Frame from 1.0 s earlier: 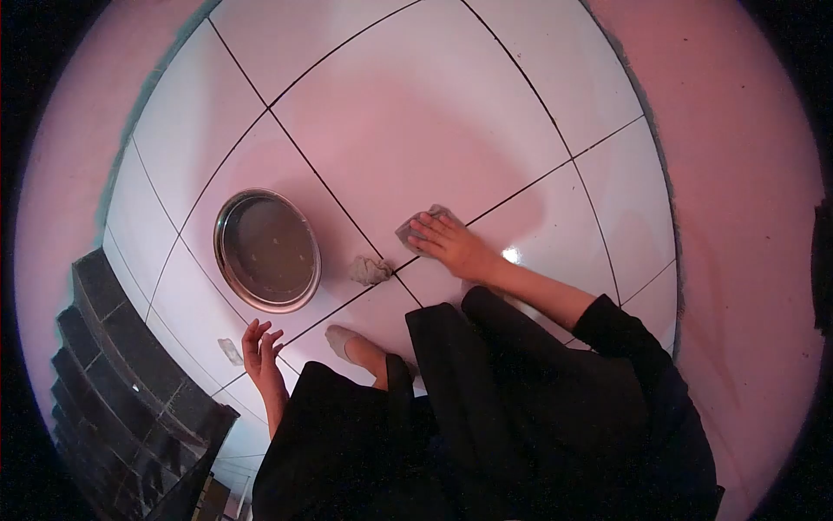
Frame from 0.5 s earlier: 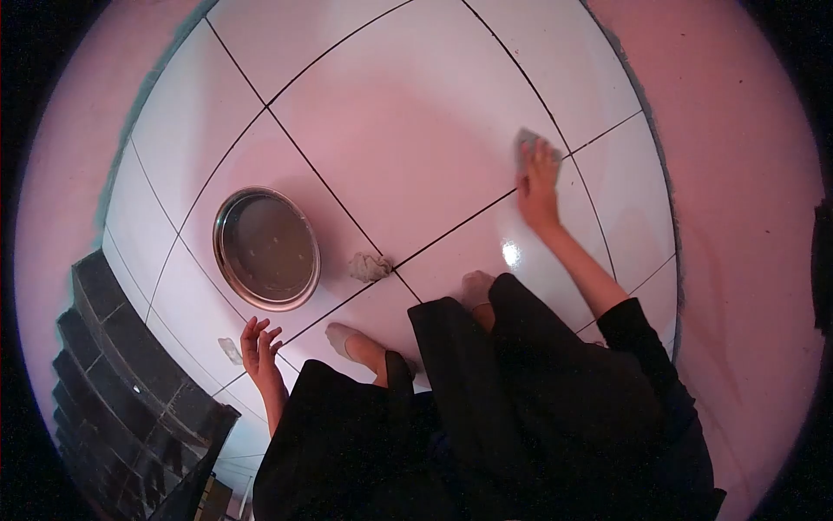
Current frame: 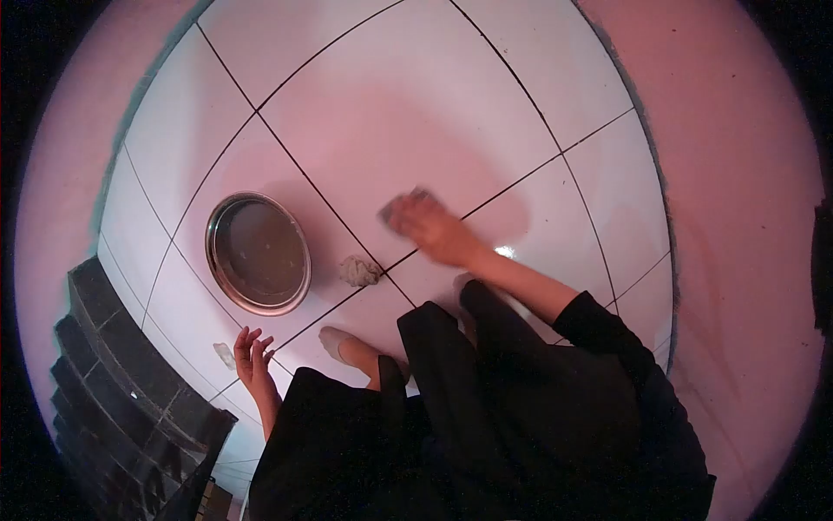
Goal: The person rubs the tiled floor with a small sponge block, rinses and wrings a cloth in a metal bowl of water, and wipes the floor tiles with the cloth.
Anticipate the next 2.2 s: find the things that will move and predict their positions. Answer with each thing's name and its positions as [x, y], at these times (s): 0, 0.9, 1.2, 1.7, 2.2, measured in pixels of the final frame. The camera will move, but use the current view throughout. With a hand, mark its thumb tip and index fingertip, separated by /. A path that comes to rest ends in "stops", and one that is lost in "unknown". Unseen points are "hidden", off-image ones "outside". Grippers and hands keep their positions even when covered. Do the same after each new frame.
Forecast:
flat gray cleaning cloth: [405, 210] [412, 118] [439, 28] [361, 32] [345, 41]
left hand: [255, 337]/[247, 324] [251, 340]/[241, 326] [253, 349]/[244, 336] [253, 352]/[244, 340] [253, 360]/[245, 348]
right hand: [416, 231]/[395, 214] [414, 140]/[395, 120] [420, 37]/[420, 16] [365, 43]/[343, 34] [341, 50]/[327, 38]

